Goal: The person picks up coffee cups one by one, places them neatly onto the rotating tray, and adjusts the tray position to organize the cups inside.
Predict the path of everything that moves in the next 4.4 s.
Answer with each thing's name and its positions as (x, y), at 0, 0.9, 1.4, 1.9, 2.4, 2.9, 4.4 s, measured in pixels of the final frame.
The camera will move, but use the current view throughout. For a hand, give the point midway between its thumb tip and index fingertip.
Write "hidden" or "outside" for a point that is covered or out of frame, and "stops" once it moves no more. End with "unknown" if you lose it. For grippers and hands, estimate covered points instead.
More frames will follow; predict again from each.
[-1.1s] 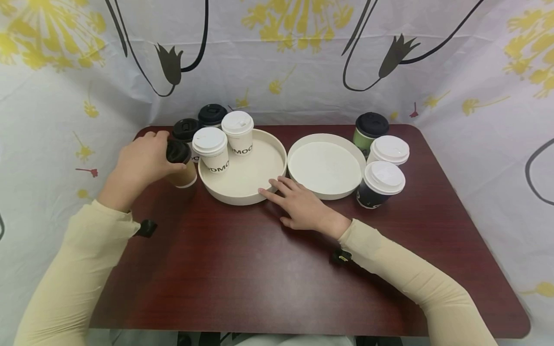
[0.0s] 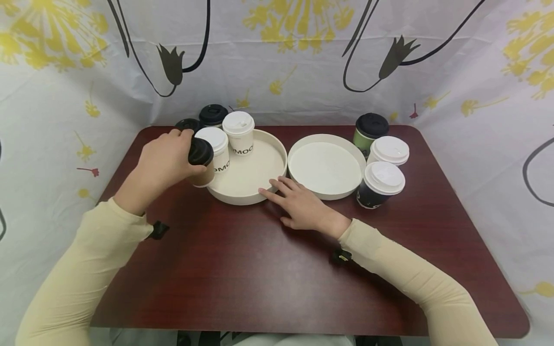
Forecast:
brown paper cup with black lid: (201, 163) (215, 163) (218, 167) (221, 169) (225, 171) stops
left hand: (201, 154) (216, 156) (221, 158) (224, 161) (228, 165) (229, 167) (230, 170)

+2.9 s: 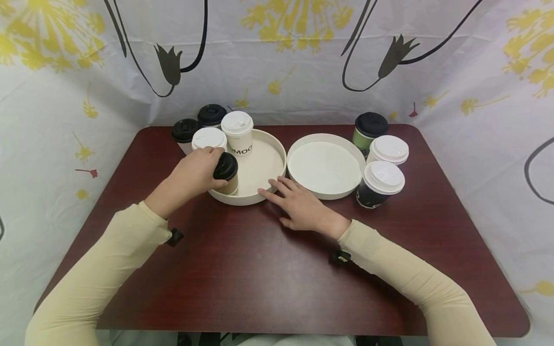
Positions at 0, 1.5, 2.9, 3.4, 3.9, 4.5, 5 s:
left hand: (228, 168) (229, 171) (231, 170) (231, 170) (230, 170) (240, 172) (259, 197)

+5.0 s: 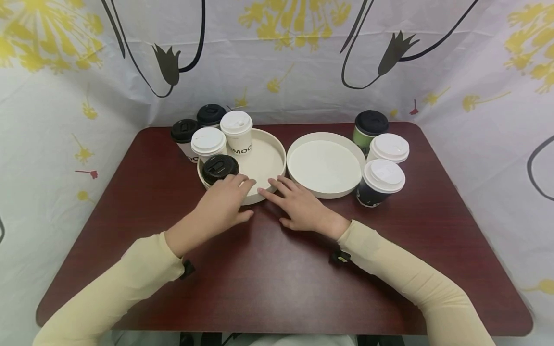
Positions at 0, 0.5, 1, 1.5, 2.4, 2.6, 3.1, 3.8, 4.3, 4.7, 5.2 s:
brown paper cup with black lid: (222, 174) (222, 174) (222, 174) (220, 174) (214, 169) (212, 166) (211, 164) stops
left hand: (258, 197) (258, 208) (256, 209) (253, 209) (236, 207) (232, 206) (226, 203) (204, 157) (188, 130) (192, 130) (193, 133)
right hand: (275, 205) (275, 205) (275, 205) (277, 202) (284, 196) (284, 195) (281, 198) (277, 202) stops

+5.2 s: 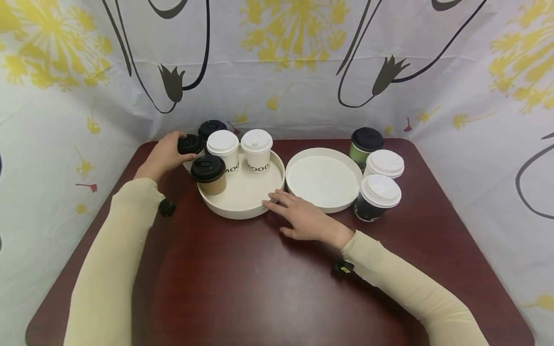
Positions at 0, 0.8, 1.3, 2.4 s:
white lettered cup with black lid: (190, 151) (184, 151) (181, 145) (177, 128)
left hand: (194, 146) (188, 139) (183, 129) (177, 112)

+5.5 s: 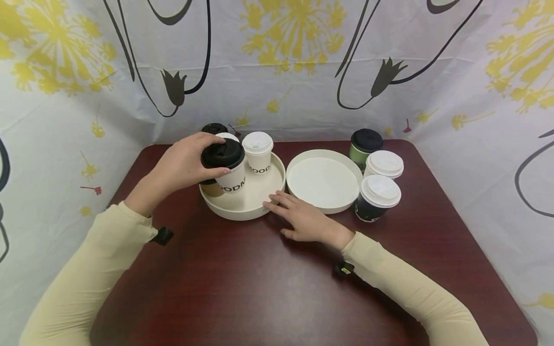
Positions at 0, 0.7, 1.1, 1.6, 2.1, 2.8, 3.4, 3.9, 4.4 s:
white lettered cup with black lid: (227, 165) (232, 182) (235, 188) stops
left hand: (231, 157) (237, 175) (240, 184) (241, 188) (240, 188) (239, 187) (239, 184) (263, 203) (267, 234)

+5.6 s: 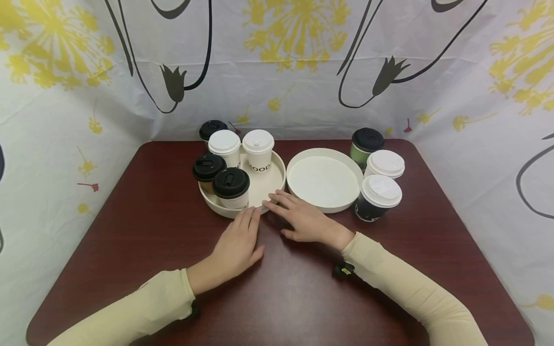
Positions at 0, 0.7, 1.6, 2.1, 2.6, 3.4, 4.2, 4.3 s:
brown paper cup with black lid: (209, 173) (210, 170) (211, 162) (213, 160) (216, 157) (220, 155) stops
white lettered cup with black lid: (233, 189) (230, 189) (223, 187) (219, 186) (216, 183) (213, 179) stops
left hand: (266, 228) (263, 228) (254, 226) (246, 224) (237, 222) (232, 212) (224, 116) (224, 117)

